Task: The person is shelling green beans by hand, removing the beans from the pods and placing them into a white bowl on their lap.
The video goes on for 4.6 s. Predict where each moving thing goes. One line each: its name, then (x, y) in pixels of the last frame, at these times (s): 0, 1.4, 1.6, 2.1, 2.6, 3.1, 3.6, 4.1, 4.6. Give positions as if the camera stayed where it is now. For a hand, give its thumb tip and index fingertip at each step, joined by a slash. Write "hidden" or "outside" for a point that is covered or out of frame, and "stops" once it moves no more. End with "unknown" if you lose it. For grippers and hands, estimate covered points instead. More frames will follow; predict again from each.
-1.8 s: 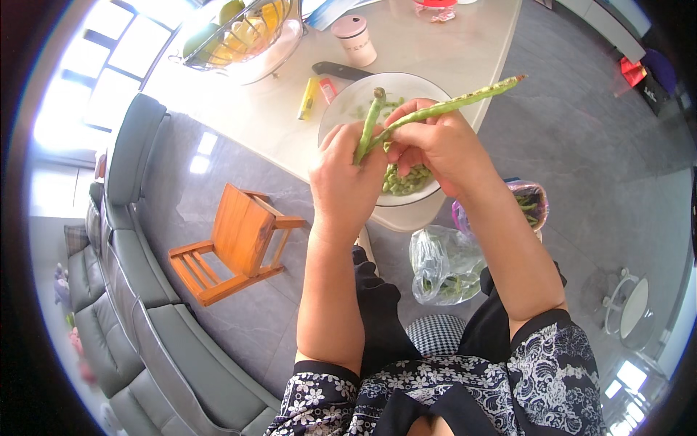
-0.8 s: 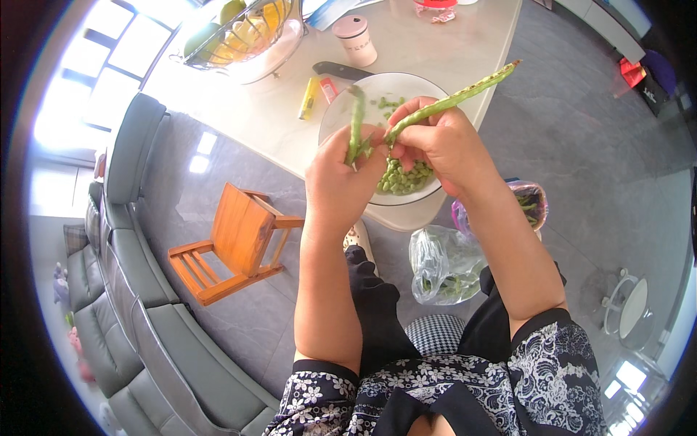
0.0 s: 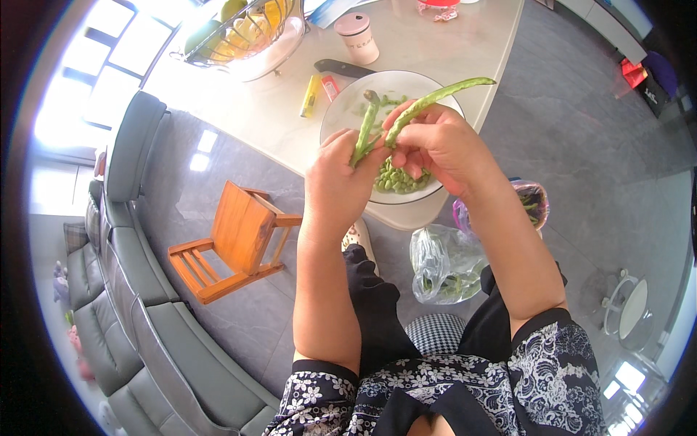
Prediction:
pale speckled bean pod: (431, 98) (522, 193) (509, 212) hidden hidden hidden hidden hidden hidden
long green bean pod: (364, 133) (465, 248) (461, 253) (418, 253) (424, 238) (427, 244) (438, 250) (438, 225) (380, 176)
thin yellow-green bean pod: hidden hidden hidden hidden hidden hidden (447, 262) (476, 281) (423, 217)
left hand: (376, 150)/(369, 142) (454, 265)/(447, 258) (455, 277)/(438, 267) (413, 262)/(411, 251) (413, 254)/(411, 244) (418, 257)/(416, 247) (428, 262)/(424, 254) (455, 258)/(452, 251) (431, 205)/(430, 198)
right hand: (397, 134)/(389, 128) (526, 179)/(524, 186) (517, 200)/(515, 208) (459, 283)/(452, 278) (474, 268)/(473, 265) (476, 258)/(476, 256) (446, 274)/(444, 273) (472, 272)/(467, 271) (456, 189)/(447, 185)

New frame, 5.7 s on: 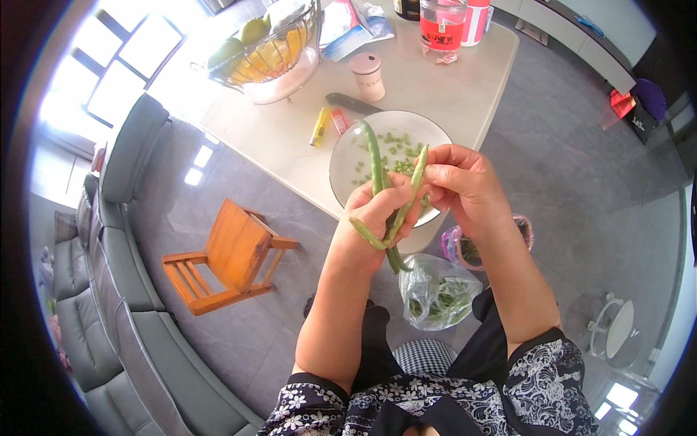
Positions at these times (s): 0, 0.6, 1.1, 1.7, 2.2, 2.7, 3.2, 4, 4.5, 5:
long green bean pod: (377, 172) (382, 169) (378, 162) (364, 154) (348, 154) (343, 154) (349, 155) (350, 154) (346, 155) (340, 155)
thin yellow-green bean pod: (403, 213) (402, 222) (386, 241) (391, 215) (399, 202) (406, 195) (413, 169) (405, 176) (406, 181) (412, 171)
left hand: (404, 186)/(418, 189) (403, 179)/(404, 179) (395, 169)/(394, 172) (385, 165)/(383, 169) (372, 160)/(377, 162) (372, 158)/(376, 155) (380, 160)/(380, 156) (386, 171)/(382, 155) (380, 170)/(377, 159) (375, 163)/(375, 154)
right hand: (429, 168)/(428, 167) (419, 188)/(419, 189) (405, 172)/(408, 177) (409, 168)/(410, 168) (413, 165)/(410, 160) (404, 168)/(404, 163) (418, 152)/(418, 151) (409, 157)/(404, 167) (406, 156)/(400, 156) (403, 163)/(395, 160)

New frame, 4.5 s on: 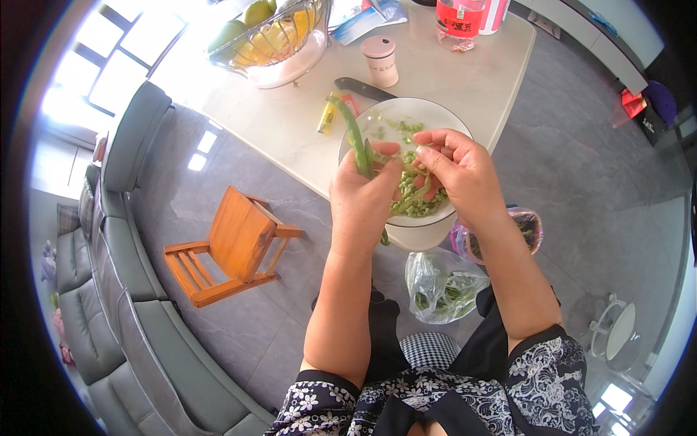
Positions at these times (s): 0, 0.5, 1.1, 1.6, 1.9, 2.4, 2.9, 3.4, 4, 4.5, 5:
long green bean pod: (358, 144) (352, 144) (341, 143) (382, 147) (377, 147) (366, 144) (369, 145) (365, 143) (348, 146) (346, 147) (340, 146)
thin yellow-green bean pod: (423, 174) (429, 164) (435, 152) (411, 155) (413, 152) (415, 153) (411, 162) (410, 153) (413, 158) stops
left hand: (395, 161)/(392, 149) (390, 153)/(390, 144) (387, 148)/(380, 137) (422, 165)/(422, 167) (417, 161)/(420, 158) (396, 156)/(400, 158) (396, 154)/(393, 150) (397, 157)/(391, 148) (387, 149)/(385, 143) (392, 152)/(384, 147) (380, 151)/(376, 154)
right hand: (424, 147)/(416, 146) (420, 154)/(411, 151) (420, 153)/(413, 147) (422, 149)/(420, 134) (424, 146)/(423, 130) (428, 144)/(430, 132) (427, 146)/(424, 135) (421, 156)/(421, 151) (433, 153)/(433, 147) (425, 158)/(429, 154) (441, 149)/(440, 143)

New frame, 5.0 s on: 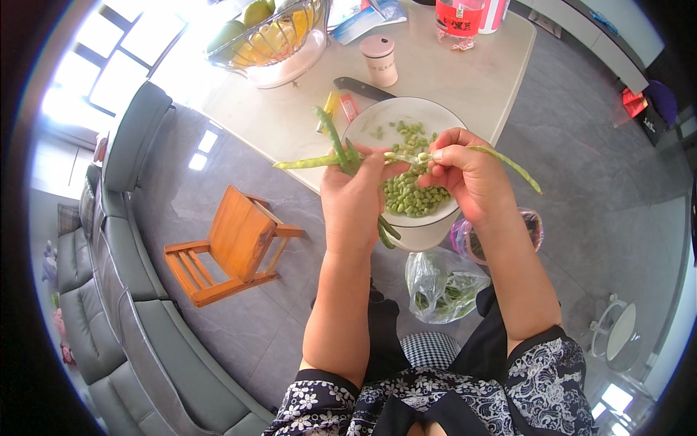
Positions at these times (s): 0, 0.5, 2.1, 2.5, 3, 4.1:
long green bean pod: (338, 146) (330, 149) (373, 144) (393, 146) (340, 144) (389, 160)
thin yellow-green bean pod: (414, 159) (415, 164) (424, 155) (419, 158) (390, 165) (421, 190)
left hand: (378, 151)/(374, 154) (368, 154)/(363, 151) (408, 161)/(404, 141) (418, 168)/(421, 155) (367, 145)/(371, 141) (416, 180)/(421, 176)
right hand: (439, 149)/(439, 142) (449, 148)/(439, 142) (422, 159)/(419, 161) (418, 169)/(418, 169) (431, 151)/(418, 145) (455, 202)/(447, 192)

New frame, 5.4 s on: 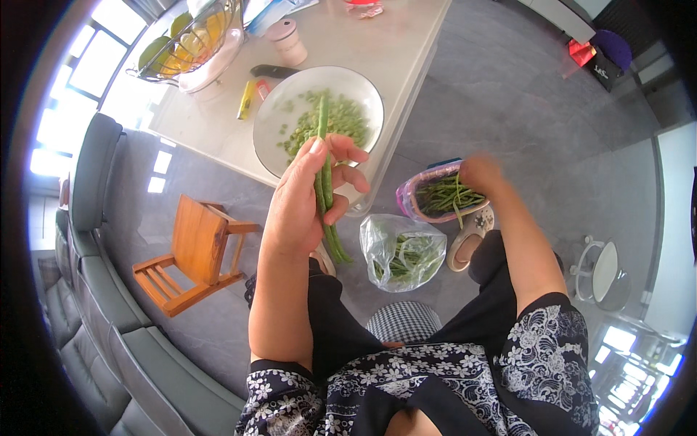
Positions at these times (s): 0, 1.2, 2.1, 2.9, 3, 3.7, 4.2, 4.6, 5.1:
long green bean pod: (323, 163) (332, 128) (339, 116) (325, 105) (328, 104) (322, 102) (319, 101) (318, 103) (327, 108)
slender dark green bean pod: (331, 218) (342, 162) (341, 160) (342, 118) (342, 114) (333, 120) (331, 121) (328, 120) (328, 126)
left hand: (313, 139)/(349, 145) (341, 138)/(349, 134) (342, 125)/(355, 132) (330, 120)/(338, 129) (329, 120)/(333, 130) (325, 123)/(320, 132) (318, 119)/(313, 132) (322, 127)/(319, 129) (321, 130)/(316, 123)
right hand: (468, 174)/(469, 173) (368, 112)/(362, 108) (367, 117)/(369, 116) (351, 120)/(352, 119) (350, 116)/(349, 114) (345, 124)/(339, 117) (341, 126)/(336, 121) (343, 123)/(335, 119) (342, 127)/(330, 118)

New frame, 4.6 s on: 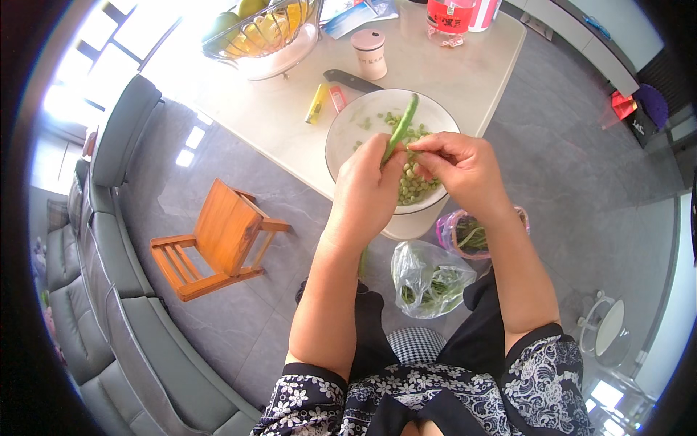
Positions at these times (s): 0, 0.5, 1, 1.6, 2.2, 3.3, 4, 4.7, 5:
long green bean pod: (400, 131) (409, 139) (412, 145) (408, 145) (406, 135) (407, 131) (412, 138) (405, 139) (397, 136)
slender dark green bean pod: (406, 150) (406, 157) (409, 160) (416, 155) (418, 167) (421, 167) (429, 154) (413, 186) (410, 181)
left hand: (400, 157)/(395, 158) (399, 160)/(394, 152) (398, 163)/(393, 148) (394, 166)/(391, 159) (406, 159)/(410, 169) (411, 153)/(421, 169) (422, 166)/(412, 160) (411, 160)/(407, 161) (403, 156)/(399, 154)
right hand: (421, 158)/(413, 151) (420, 162)/(410, 149) (422, 164)/(412, 155) (432, 153)/(428, 147) (436, 159)/(430, 151) (435, 160)/(435, 149) (439, 152)/(440, 143) (434, 148)/(429, 141) (424, 138)/(418, 143)

